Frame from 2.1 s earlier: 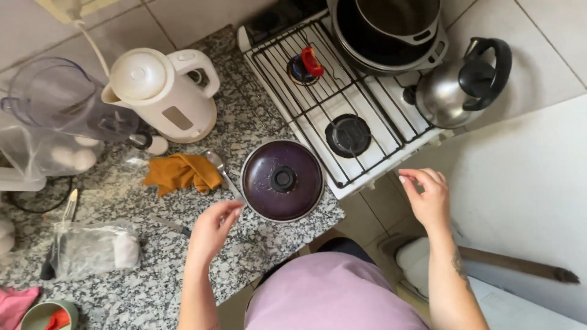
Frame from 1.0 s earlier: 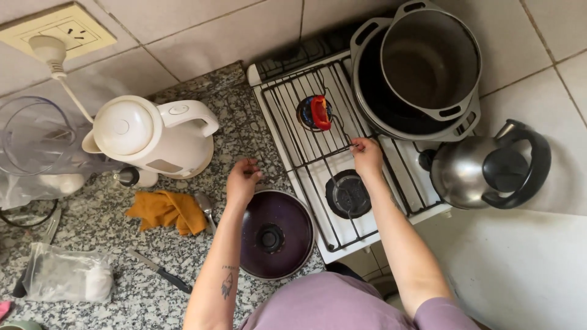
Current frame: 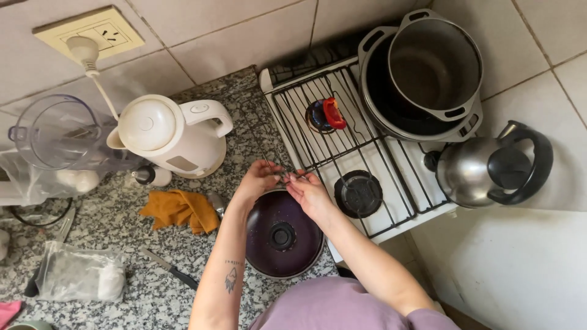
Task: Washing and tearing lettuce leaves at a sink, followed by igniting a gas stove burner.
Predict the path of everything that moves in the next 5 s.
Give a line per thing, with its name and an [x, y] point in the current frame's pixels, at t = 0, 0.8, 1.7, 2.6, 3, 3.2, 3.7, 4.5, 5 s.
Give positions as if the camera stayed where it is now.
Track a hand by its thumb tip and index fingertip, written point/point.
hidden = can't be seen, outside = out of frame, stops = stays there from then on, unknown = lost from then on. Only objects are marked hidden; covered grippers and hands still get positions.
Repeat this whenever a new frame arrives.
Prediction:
red bell pepper piece: [334, 114] [324, 111] [295, 113] [301, 113] [299, 112] [299, 112] [305, 104] [342, 106] [339, 106]
left hand: [281, 177]/[275, 165] [278, 189]/[267, 177] [278, 212]/[269, 203] [299, 199]/[288, 194] [304, 196]/[291, 193] [297, 189]/[288, 189] [290, 124]/[294, 119] [321, 106]/[325, 108] [301, 157]/[312, 146]
right hand: [291, 177]/[297, 172] [303, 200]/[310, 190] [365, 175]/[359, 157] [373, 152]/[370, 142] [372, 152]/[370, 142] [367, 156]/[367, 148] [377, 167]/[375, 162] [375, 177]/[372, 173] [351, 126]/[347, 122]

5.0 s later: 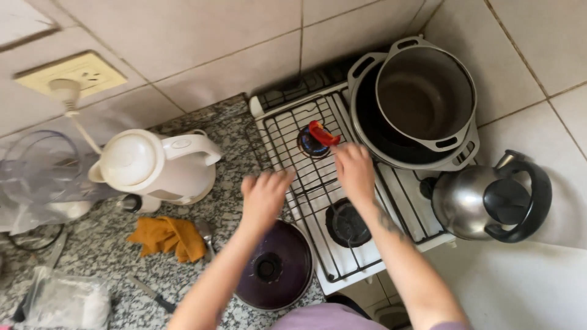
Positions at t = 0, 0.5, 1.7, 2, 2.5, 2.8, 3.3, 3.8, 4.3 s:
red bell pepper piece: [323, 134] [310, 142] hidden hidden hidden hidden hidden hidden hidden
left hand: [282, 186]/[293, 176] outside outside outside outside outside outside outside outside
right hand: [335, 154]/[331, 149] [312, 151]/[308, 137] outside outside outside outside outside outside outside

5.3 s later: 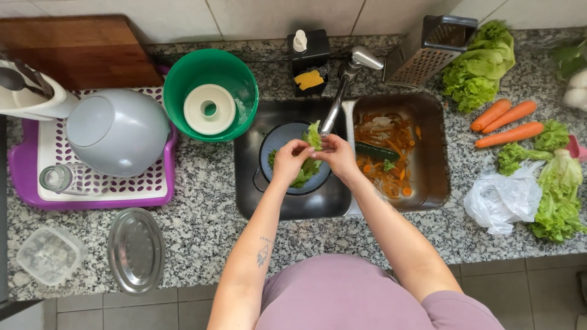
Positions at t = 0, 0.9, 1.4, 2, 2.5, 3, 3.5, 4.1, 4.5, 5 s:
bunch of loose lettuce leaves: [310, 154] [308, 158] [325, 146] [305, 157] [306, 150] [321, 159] [320, 155] [319, 149] [330, 155] [300, 153]
left hand: [315, 149]/[310, 148] [297, 149]/[296, 151] [319, 143]/[316, 138] [296, 130]/[290, 125] [306, 176]/[308, 173] [299, 137]/[316, 142] [320, 144]/[313, 140] [322, 163]/[327, 156] [309, 121]/[322, 125] [273, 134]/[276, 136]
right hand: [306, 156]/[317, 141] [318, 139]/[315, 144] [345, 127]/[347, 125] [309, 140]/[315, 138] [314, 142]/[310, 129] [314, 152]/[324, 141] [323, 151]/[332, 141] [324, 143]/[327, 139] [327, 147]/[330, 139] [305, 137]/[314, 126]

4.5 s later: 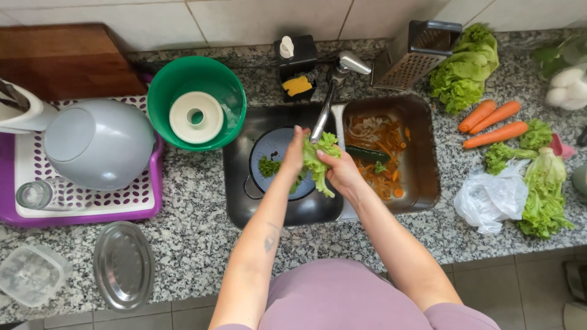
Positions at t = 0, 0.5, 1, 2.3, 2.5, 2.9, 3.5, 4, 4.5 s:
bunch of loose lettuce leaves: [319, 159] [289, 158] [315, 147] [313, 156] [309, 156] [311, 161] [315, 159] [311, 155] [301, 166]
left hand: [297, 126]/[311, 129] [261, 139]/[265, 140] [302, 170]/[299, 167] [311, 159]/[302, 140] [305, 153]/[297, 139] [307, 159]/[304, 145] [310, 158]/[301, 149] [291, 142]/[293, 141] [286, 137]/[286, 137]
right hand: [316, 151]/[319, 143] [294, 141]/[303, 131] [324, 150]/[328, 133] [312, 155]/[319, 147] [312, 154]/[321, 145] [303, 157]/[312, 142] [305, 151]/[310, 150] [313, 150]/[320, 138] [307, 154]/[308, 152]

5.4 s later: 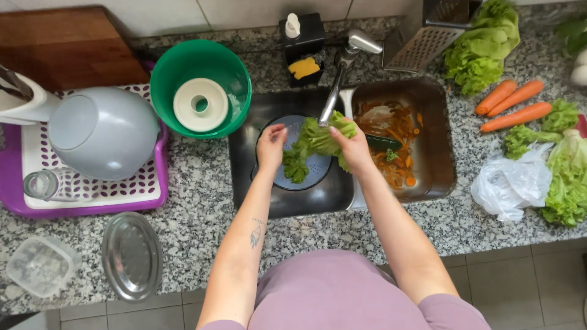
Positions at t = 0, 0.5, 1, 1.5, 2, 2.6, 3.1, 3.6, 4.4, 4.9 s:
bunch of loose lettuce leaves: [324, 138] [302, 135] [334, 138] [312, 148] [314, 139] [316, 148] [312, 150] [323, 147] [322, 147] [305, 142]
left hand: [286, 131]/[283, 127] [296, 159]/[293, 156] [301, 149]/[301, 148] [289, 133]/[289, 132] [290, 170]/[299, 160] [306, 133]/[306, 131] [298, 135]/[299, 136] [294, 126]/[290, 118] [300, 112]/[296, 118] [271, 142]/[276, 139]
right hand: [331, 128]/[335, 120] [303, 131]/[302, 116] [343, 130]/[347, 119] [317, 138]/[322, 132] [330, 126]/[332, 125] [307, 141]/[315, 131] [316, 129]/[318, 129] [327, 138]/[333, 136] [326, 131]/[326, 129] [301, 137]/[307, 127]

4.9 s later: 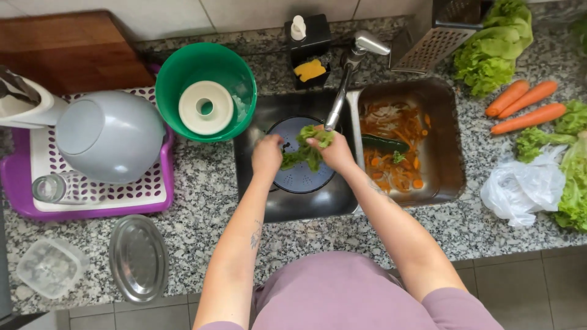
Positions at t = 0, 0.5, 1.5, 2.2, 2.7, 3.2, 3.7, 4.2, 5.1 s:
bunch of loose lettuce leaves: [311, 147] [324, 143] [324, 155] [328, 163] [324, 162] [323, 170] [321, 171] [324, 163] [323, 145]
left hand: [277, 146]/[282, 143] [293, 154]/[290, 155] [317, 138]/[312, 134] [326, 144]/[318, 140] [315, 137]/[314, 142] [322, 138]/[316, 147] [319, 141]/[316, 135] [329, 136]/[321, 133] [321, 167]/[327, 160]
right hand: [306, 141]/[313, 131] [331, 135]/[335, 125] [331, 150]/[334, 141] [330, 146]/[333, 147] [321, 144]/[328, 143] [313, 160]/[320, 154] [312, 157]/[320, 154] [325, 144]/[330, 143] [340, 138]/[345, 132]

